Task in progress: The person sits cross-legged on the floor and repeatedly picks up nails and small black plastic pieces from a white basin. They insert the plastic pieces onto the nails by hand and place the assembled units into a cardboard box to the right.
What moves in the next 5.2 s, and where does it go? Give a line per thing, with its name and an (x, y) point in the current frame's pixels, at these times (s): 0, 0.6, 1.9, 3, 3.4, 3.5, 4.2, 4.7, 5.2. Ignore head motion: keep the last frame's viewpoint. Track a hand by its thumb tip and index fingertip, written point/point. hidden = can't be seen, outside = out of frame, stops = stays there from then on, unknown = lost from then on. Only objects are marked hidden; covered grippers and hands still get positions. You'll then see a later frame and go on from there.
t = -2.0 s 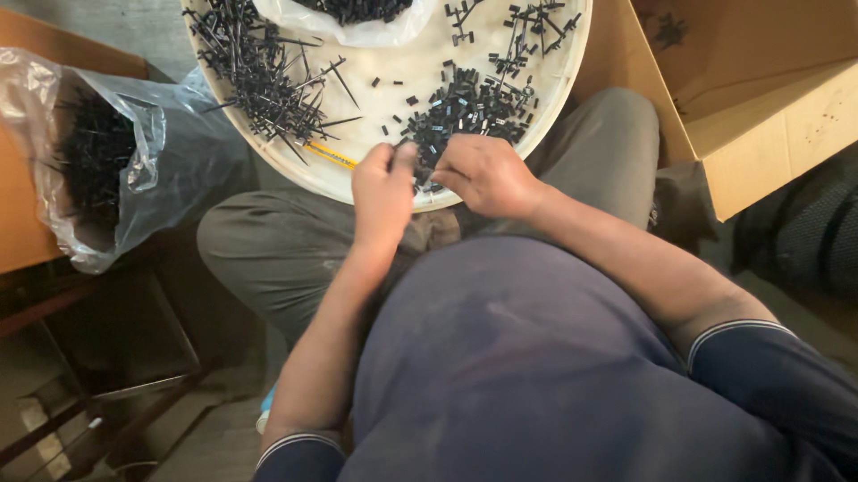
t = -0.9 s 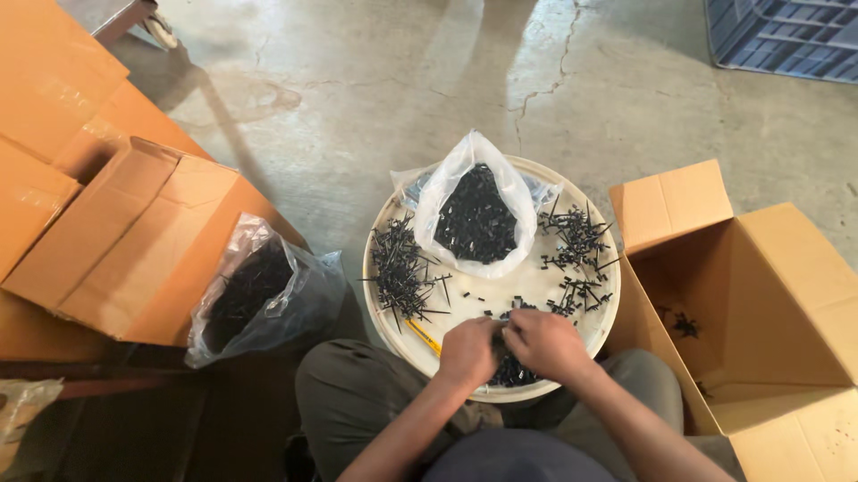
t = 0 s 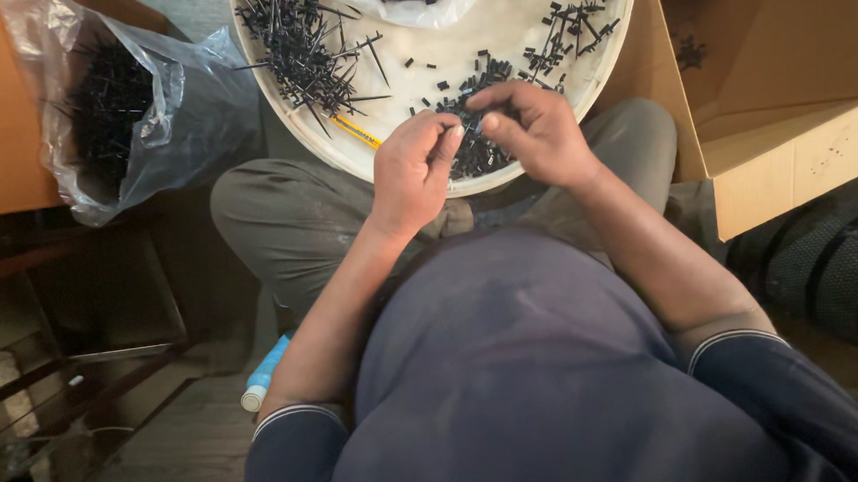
bunch of bare black plastic runners: hidden hidden hidden hidden (408, 158) (409, 158) (435, 166) hidden hidden
black plastic sprue with small pieces: (468, 119) (481, 149) (446, 126) (458, 151) hidden hidden hidden hidden hidden
black plastic sprue with small pieces: hidden hidden hidden hidden hidden hidden (522, 106) (465, 123) (479, 134)
left hand: (461, 132)/(458, 132) (478, 158)/(474, 153) (446, 120)/(439, 138) (454, 150)/(446, 145) (399, 122)/(403, 137) (395, 122)/(402, 130) (442, 131)/(456, 130) (450, 131)/(452, 133) (476, 142)/(465, 137)
right hand: (484, 123)/(476, 103) (483, 138)/(486, 141) (499, 117)/(496, 117) (456, 152)/(461, 161) (473, 129)/(482, 127) (494, 114)/(492, 108) (523, 122)/(520, 104) (488, 139)/(478, 116) (487, 106)/(493, 111)

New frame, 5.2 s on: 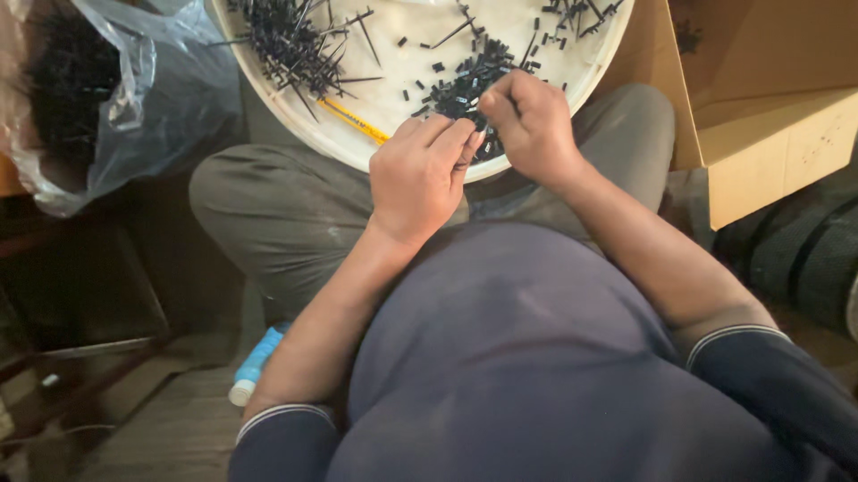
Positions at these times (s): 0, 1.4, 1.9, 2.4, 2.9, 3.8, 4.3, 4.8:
bunch of bare black plastic runners: hidden hidden hidden (383, 121) (396, 169) hidden hidden hidden
black plastic sprue with small pieces: (480, 126) (463, 127) (459, 124) hidden hidden hidden hidden hidden
black plastic sprue with small pieces: (461, 28) (461, 28) (461, 28) (461, 28) (450, 50) (453, 132) (470, 140) (451, 147)
left hand: (478, 136)/(467, 131) (459, 134)/(459, 132) (451, 127)/(447, 122) (364, 90)/(377, 101) (375, 118)/(386, 146) (450, 136)/(444, 134) (474, 161)/(466, 152) (453, 151)/(444, 144)
right hand: (487, 95)/(493, 101) (473, 124)/(479, 125) (477, 117)/(474, 126) (476, 100)/(471, 84) (467, 50)/(456, 45) (459, 136)/(455, 128) (468, 106)/(474, 126) (448, 141)/(453, 152)

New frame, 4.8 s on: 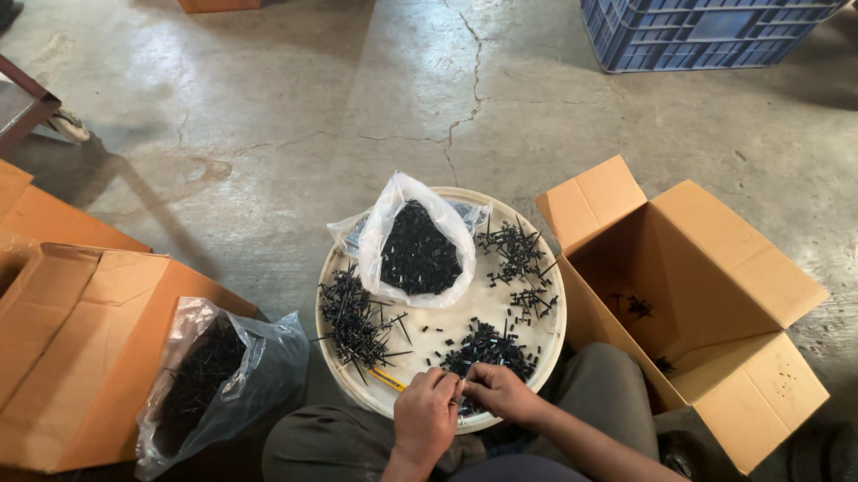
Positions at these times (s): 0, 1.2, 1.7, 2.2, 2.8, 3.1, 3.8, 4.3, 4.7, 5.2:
bunch of bare black plastic runners: hidden hidden hidden hidden (415, 394) (431, 383) hidden hidden hidden hidden
black plastic sprue with small pieces: (463, 386) (445, 367) (455, 372) (459, 384) hidden hidden hidden hidden hidden hidden
black plastic sprue with small pieces: hidden hidden hidden hidden (517, 326) (500, 327) (461, 373) stops
left hand: (462, 386)/(456, 382) (451, 375)/(453, 374) (458, 386)/(458, 378) (449, 390)/(446, 391) (413, 363)/(414, 371) (446, 369)/(450, 380) (459, 370)/(454, 375) (462, 377)/(458, 374) (467, 376)/(464, 373) (461, 372)/(457, 367)
right hand: (463, 384)/(469, 393) (478, 372)/(474, 366) (483, 359)/(486, 369) (462, 402)/(471, 400) (518, 327)/(523, 325) (496, 332)/(500, 327) (467, 379)/(470, 373) (466, 370)/(478, 377) (471, 361)/(475, 379) (464, 375)/(470, 387)

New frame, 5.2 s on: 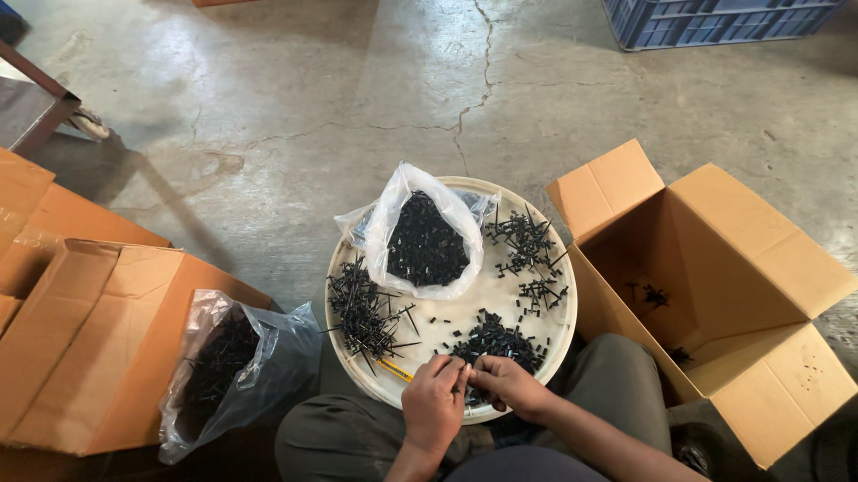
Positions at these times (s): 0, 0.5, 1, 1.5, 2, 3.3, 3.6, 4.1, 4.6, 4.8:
bunch of bare black plastic runners: hidden (430, 376) (445, 392) (445, 387) hidden (437, 387) (442, 387) (450, 386) hidden hidden
black plastic sprue with small pieces: hidden hidden hidden hidden hidden (522, 311) (484, 366) (479, 368) (480, 372) (473, 370)
left hand: (466, 371)/(462, 365) (451, 368)/(447, 387) (466, 377)/(464, 379) (465, 371)/(457, 375) (471, 375)/(461, 376) (442, 367)/(446, 366) (483, 374)/(476, 361) (470, 368)/(464, 374) (476, 375)/(470, 371) (473, 368)/(465, 364)
right hand: (472, 372)/(478, 383) (492, 386)/(491, 381) (487, 358)/(481, 374) (484, 371)/(484, 370) (491, 363)/(489, 374) (530, 308)/(532, 306) (495, 361)/(499, 359) (492, 361)/(488, 353) (484, 354)/(484, 366) (486, 362)/(481, 371)

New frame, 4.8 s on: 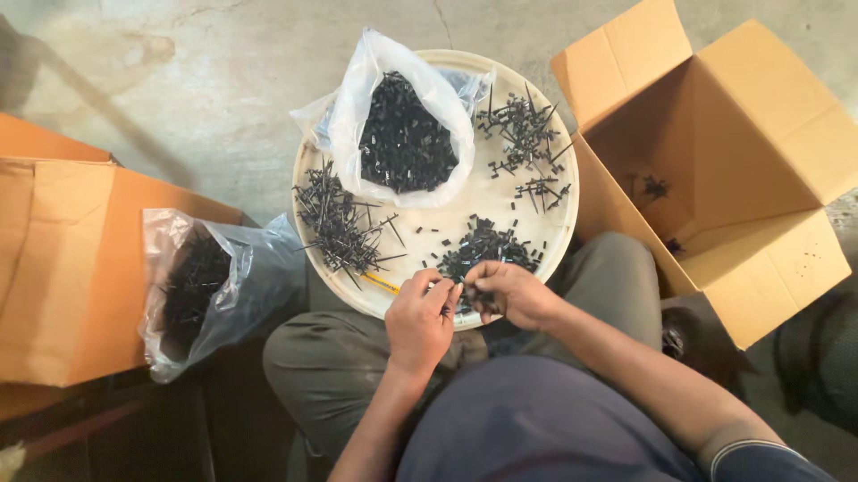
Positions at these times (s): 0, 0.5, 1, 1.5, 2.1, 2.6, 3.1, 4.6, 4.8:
bunch of bare black plastic runners: hidden hidden (432, 302) (438, 306) (443, 314) (446, 319) (322, 241) hidden hidden
left hand: (462, 287)/(453, 282) (453, 278)/(441, 289) (455, 289)/(455, 292) (456, 293)/(456, 290) (457, 288)/(452, 283) (445, 292)/(452, 300) (335, 229)/(331, 231) (464, 301)/(461, 286) (460, 296)/(456, 291)
right hand: (475, 275)/(470, 283) (466, 295)/(474, 289) (485, 266)/(472, 270) (474, 282)/(466, 286) (482, 276)/(477, 283) (467, 311)/(478, 307) (497, 270)/(492, 261) (474, 297)/(471, 294) (480, 275)/(477, 265)

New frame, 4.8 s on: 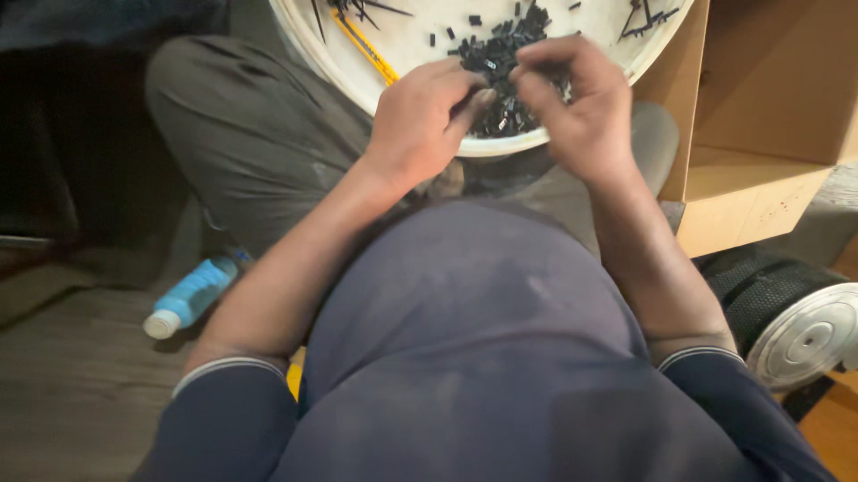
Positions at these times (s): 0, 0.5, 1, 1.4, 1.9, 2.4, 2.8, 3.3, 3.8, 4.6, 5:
black plastic sprue with small pieces: (488, 91) (501, 91) (508, 98) (475, 103) (500, 88) (517, 99) (465, 104) (436, 106) (458, 78) hidden hidden
black plastic sprue with small pieces: hidden hidden hidden hidden hidden hidden hidden outside (550, 70) (525, 95) (519, 99)
left hand: (484, 101)/(480, 92) (499, 94)/(488, 95) (512, 94)/(499, 88) (478, 65)/(467, 98) (503, 72)/(481, 90) (519, 97)/(498, 99) (461, 74)/(443, 99) (428, 57)/(435, 71) (483, 56)/(487, 62) (522, 99)/(517, 90) (507, 110)/(505, 98)
right hand: (529, 81)/(531, 62) (508, 103)/(508, 84) (543, 89)/(529, 95) (499, 112)/(513, 109) (515, 100)/(507, 88) (531, 82)/(519, 90) (482, 118)/(497, 116) (680, 21)/outside (570, 95)/(562, 80) (534, 97)/(538, 92) (538, 78)/(528, 87)

